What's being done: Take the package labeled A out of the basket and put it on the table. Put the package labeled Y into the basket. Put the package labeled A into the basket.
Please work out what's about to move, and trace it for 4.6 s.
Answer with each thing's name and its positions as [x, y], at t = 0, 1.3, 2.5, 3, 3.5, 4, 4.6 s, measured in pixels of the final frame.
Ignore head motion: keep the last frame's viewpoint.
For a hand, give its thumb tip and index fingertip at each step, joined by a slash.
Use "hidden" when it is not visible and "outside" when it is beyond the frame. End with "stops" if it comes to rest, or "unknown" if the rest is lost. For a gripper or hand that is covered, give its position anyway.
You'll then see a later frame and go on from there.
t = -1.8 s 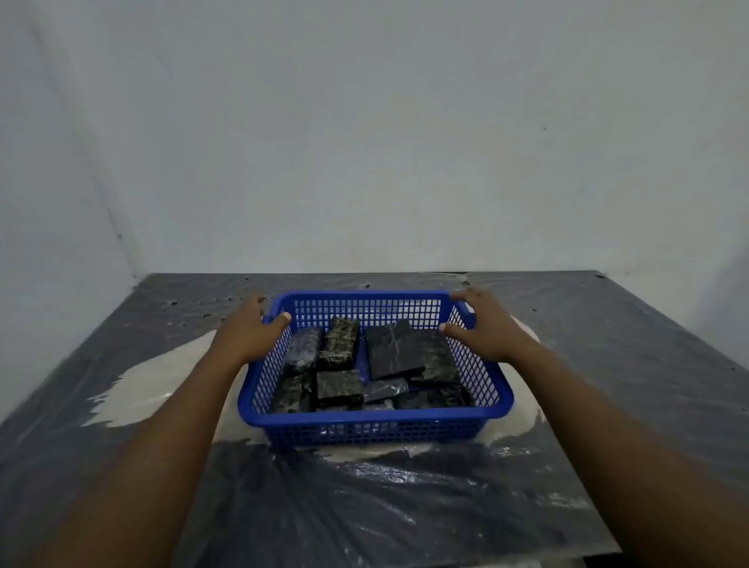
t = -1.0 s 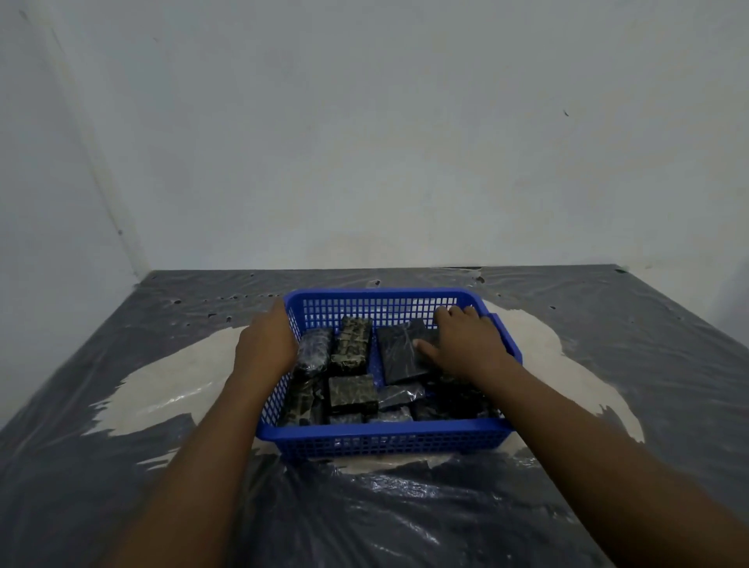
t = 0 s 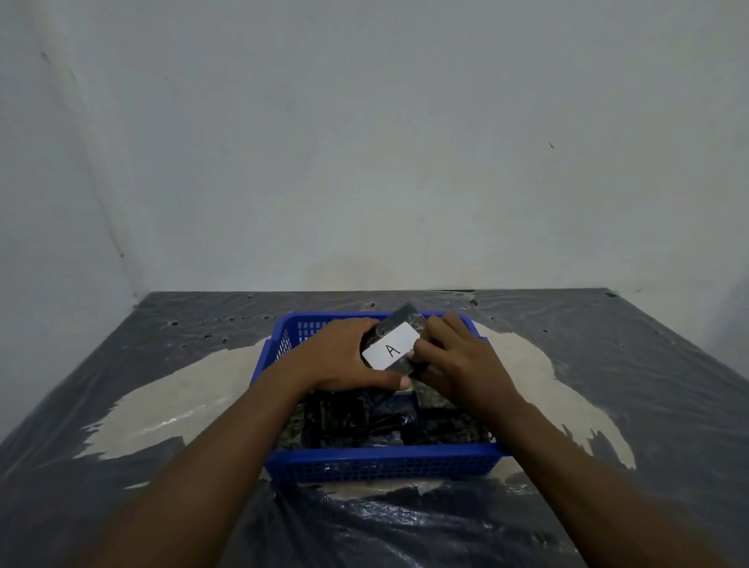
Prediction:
large flat black package labeled A: [394, 343] [210, 425] [195, 420] stops
flat dark green package labeled A: [442, 382] [442, 382] [421, 342] [429, 361] [444, 379] [433, 376] [433, 376]
narrow camouflage package labeled A: [345, 364] [345, 364] [345, 364] [345, 364] [345, 364] [351, 354] [360, 340]
left hand: [408, 380]/[394, 335] [235, 368]/[199, 366] [416, 364]/[369, 310] [434, 403]/[413, 339] [444, 415]/[428, 356] [381, 362]/[351, 338] [347, 320]/[359, 332]
right hand: [420, 368]/[426, 358] [292, 443]/[324, 448] [441, 327]/[435, 347] [483, 331]/[478, 317] [468, 359]/[471, 330] [460, 364]/[482, 328] [427, 339]/[447, 298]

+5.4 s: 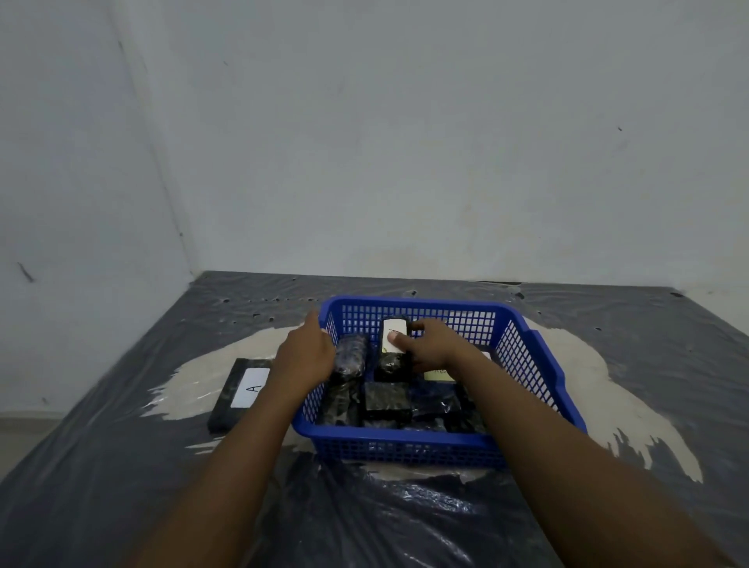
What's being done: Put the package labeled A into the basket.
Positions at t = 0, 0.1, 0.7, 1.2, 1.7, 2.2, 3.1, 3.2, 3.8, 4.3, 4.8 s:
shiny plastic-wrapped package labeled A: [351, 356] [351, 356] [350, 356] [351, 333] [361, 313] [353, 337] [349, 350] stops
dark package with yellowish A label: [341, 403] [341, 403] [341, 403] [341, 403] [341, 403] [341, 403] [338, 407] [337, 407] [350, 380] [347, 386] [343, 406]
left hand: [323, 328]/[321, 319] [322, 327]/[319, 315] [320, 322]/[320, 309] [323, 324]/[316, 307] [351, 282]/[338, 326] [323, 308]/[323, 297] [317, 317]/[321, 307] [317, 317]/[324, 308] [357, 413]/[355, 325] [351, 419]/[346, 364] [341, 427]/[340, 382]
right hand: [385, 332]/[401, 336] [381, 338]/[401, 342] [335, 372]/[344, 343] [356, 305]/[358, 321] [370, 285]/[374, 272] [343, 368]/[351, 314] [355, 421]/[321, 396] [352, 423]/[325, 398] [367, 356]/[357, 369] [402, 373]/[396, 370] [422, 407]/[426, 414]

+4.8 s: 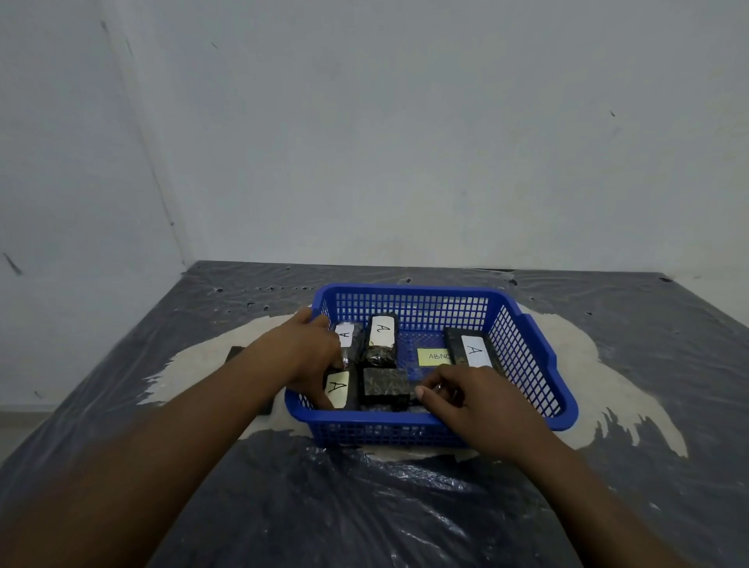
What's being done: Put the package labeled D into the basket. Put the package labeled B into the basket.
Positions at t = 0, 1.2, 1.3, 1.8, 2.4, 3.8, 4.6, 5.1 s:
dark package labeled D: [386, 385] [397, 348] [399, 347] [401, 327] [408, 354] [388, 385] stops
left hand: [337, 411]/[336, 368] [384, 313]/[399, 338] [383, 305]/[398, 341] [410, 357]/[389, 321] [401, 374]/[408, 319] [314, 346]/[306, 302] [374, 399]/[384, 352] [373, 397]/[376, 363]
right hand: [417, 389]/[422, 396] [416, 372]/[413, 314] [416, 371]/[412, 318] [422, 336]/[425, 316] [415, 334]/[410, 319] [385, 405]/[365, 397] [397, 366]/[378, 359] [422, 367]/[428, 370]

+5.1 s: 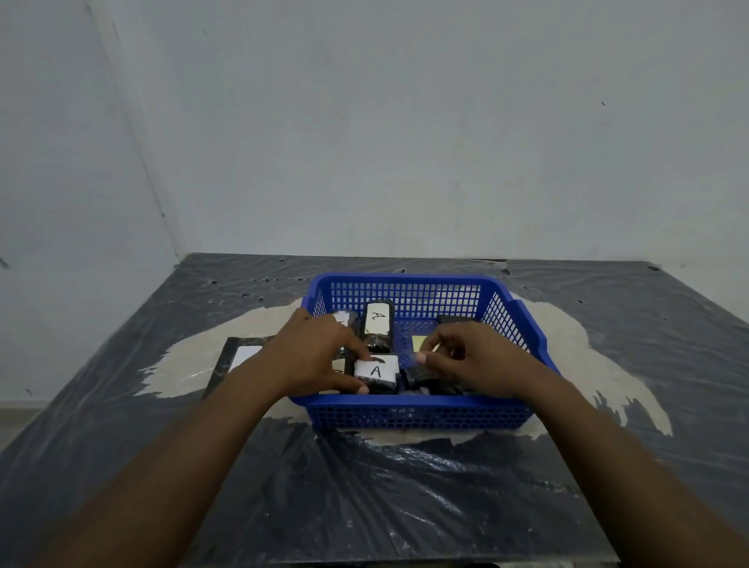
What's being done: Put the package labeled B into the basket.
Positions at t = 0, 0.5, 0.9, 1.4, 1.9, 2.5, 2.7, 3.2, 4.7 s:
small black package labeled A: [377, 372] [382, 377] [375, 390] [379, 391] [376, 393] [373, 394] [373, 394] [373, 394] hidden
left hand: [370, 383]/[372, 350] [368, 388]/[378, 364] [356, 390]/[369, 382] [365, 387]/[381, 386] [381, 386]/[405, 386] [315, 337]/[311, 308] [310, 335]/[309, 302] [361, 326]/[345, 308] [424, 403]/[386, 405]
right hand: [418, 354]/[424, 357] [436, 359]/[446, 368] [434, 358]/[446, 367] [437, 359]/[448, 370] [436, 360]/[447, 372] [424, 385]/[412, 381] [430, 380]/[404, 383] [417, 386]/[418, 367] [419, 377]/[426, 378]

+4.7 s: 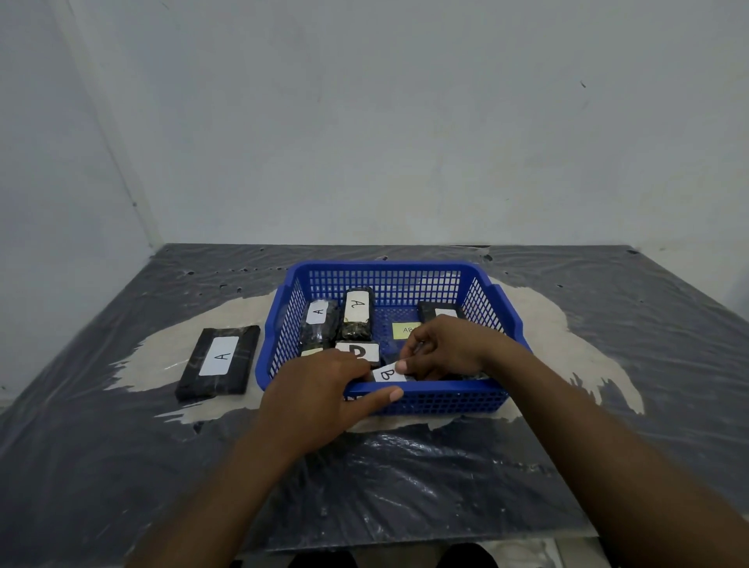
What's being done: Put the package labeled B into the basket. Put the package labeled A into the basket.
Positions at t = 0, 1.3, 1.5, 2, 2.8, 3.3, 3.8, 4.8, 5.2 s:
small slim black package labeled A: hidden [412, 332] [417, 330] [416, 328] [401, 356] [413, 358] stops
oblong black package labeled A: hidden [456, 370] [456, 370] [456, 370] [456, 370] [456, 370] [461, 368] [471, 334] [468, 366]
left hand: [397, 389]/[362, 392] [403, 349]/[404, 310] [404, 343]/[405, 304] [412, 342]/[398, 322] [372, 360]/[353, 385] [409, 353]/[399, 360] [450, 383]/[445, 365] [455, 357]/[456, 314] [452, 380]/[454, 355]
right hand: [396, 364]/[404, 365] [413, 309]/[416, 335] [420, 307]/[419, 336] [420, 340]/[408, 319] [401, 367]/[400, 346] [451, 319]/[457, 314] [476, 329]/[484, 314] [469, 352]/[461, 310] [481, 315]/[470, 312]

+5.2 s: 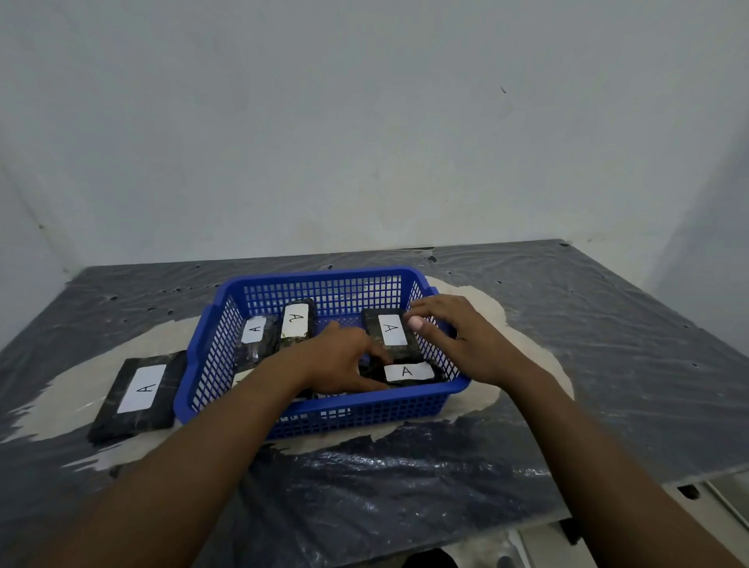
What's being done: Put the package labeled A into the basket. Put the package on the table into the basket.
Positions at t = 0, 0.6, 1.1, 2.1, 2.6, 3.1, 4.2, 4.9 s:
large flat black package labeled A: [139, 394] [139, 394] [139, 394] [139, 394] [140, 392] [112, 363] [351, 320] [338, 333]
left hand: [390, 388]/[395, 362] [387, 384]/[390, 353] [348, 374]/[352, 352] [325, 338]/[327, 316] [167, 382]/[103, 373] [161, 372]/[99, 343] [220, 327]/[203, 312] [225, 332]/[203, 310]
right hand: [414, 321]/[406, 318] [433, 327]/[404, 312] [440, 324]/[420, 293] [421, 327]/[408, 309] [179, 370]/[201, 328] [181, 368]/[185, 328] [359, 314]/[364, 315] [340, 324]/[369, 331]

